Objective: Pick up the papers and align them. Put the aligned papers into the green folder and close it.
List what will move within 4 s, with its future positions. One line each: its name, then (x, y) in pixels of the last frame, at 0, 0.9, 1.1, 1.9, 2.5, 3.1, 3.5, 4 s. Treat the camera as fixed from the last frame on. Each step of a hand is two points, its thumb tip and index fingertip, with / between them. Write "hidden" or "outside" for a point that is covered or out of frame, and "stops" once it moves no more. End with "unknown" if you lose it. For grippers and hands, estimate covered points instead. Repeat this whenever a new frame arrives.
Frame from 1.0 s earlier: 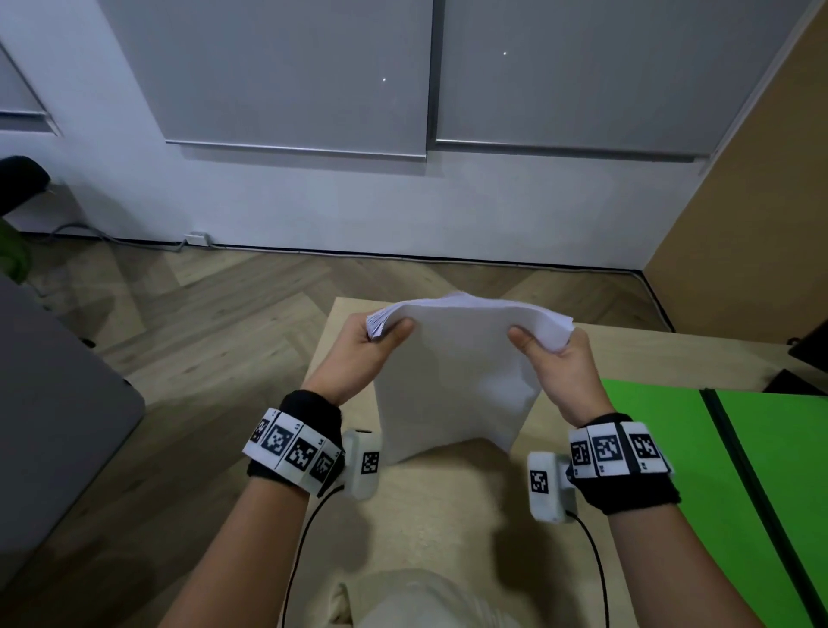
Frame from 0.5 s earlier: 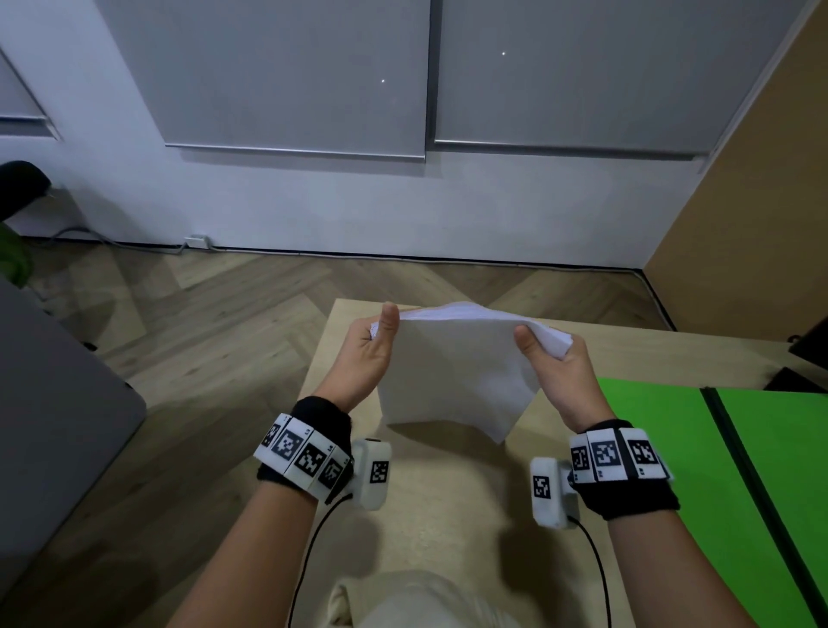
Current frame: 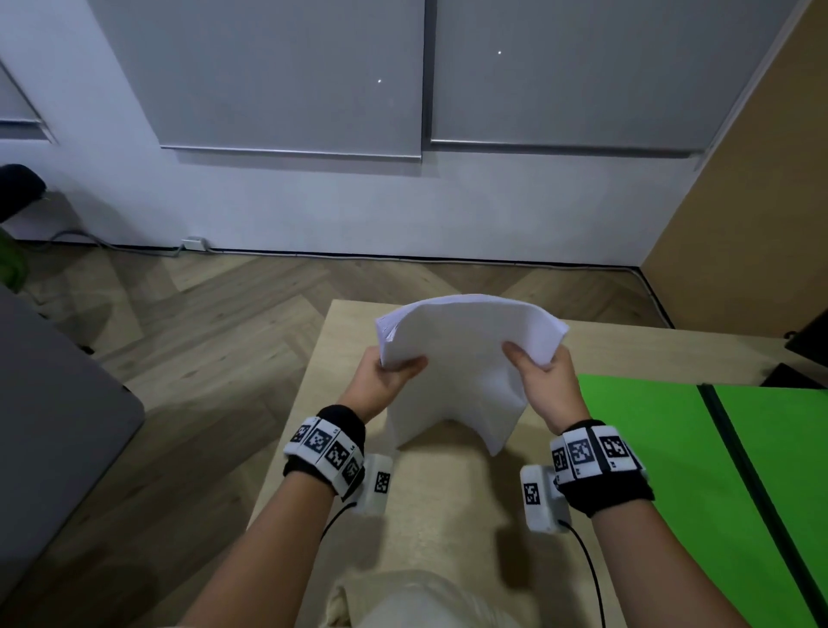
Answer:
stack of white papers: (463, 365) (607, 465) (700, 486) (791, 517) (681, 482) (709, 490) (709, 490) hidden
green folder with black spine: (740, 487) (740, 487) (740, 487) (649, 491) (597, 468) (605, 473) (635, 473) (632, 485)
left hand: (426, 362)/(426, 345) (549, 416)/(557, 434) (565, 470)/(573, 473) (617, 433)/(594, 408) (585, 394)/(576, 382) (675, 437)/(662, 426) (674, 461)/(657, 460) (629, 491)/(612, 492)
right hand: (502, 341)/(508, 342) (641, 449)/(649, 445) (749, 481)/(756, 478) outside (729, 474)/(732, 473) (712, 406)/(716, 392) (776, 444)/(754, 407) (777, 534)/(776, 537)

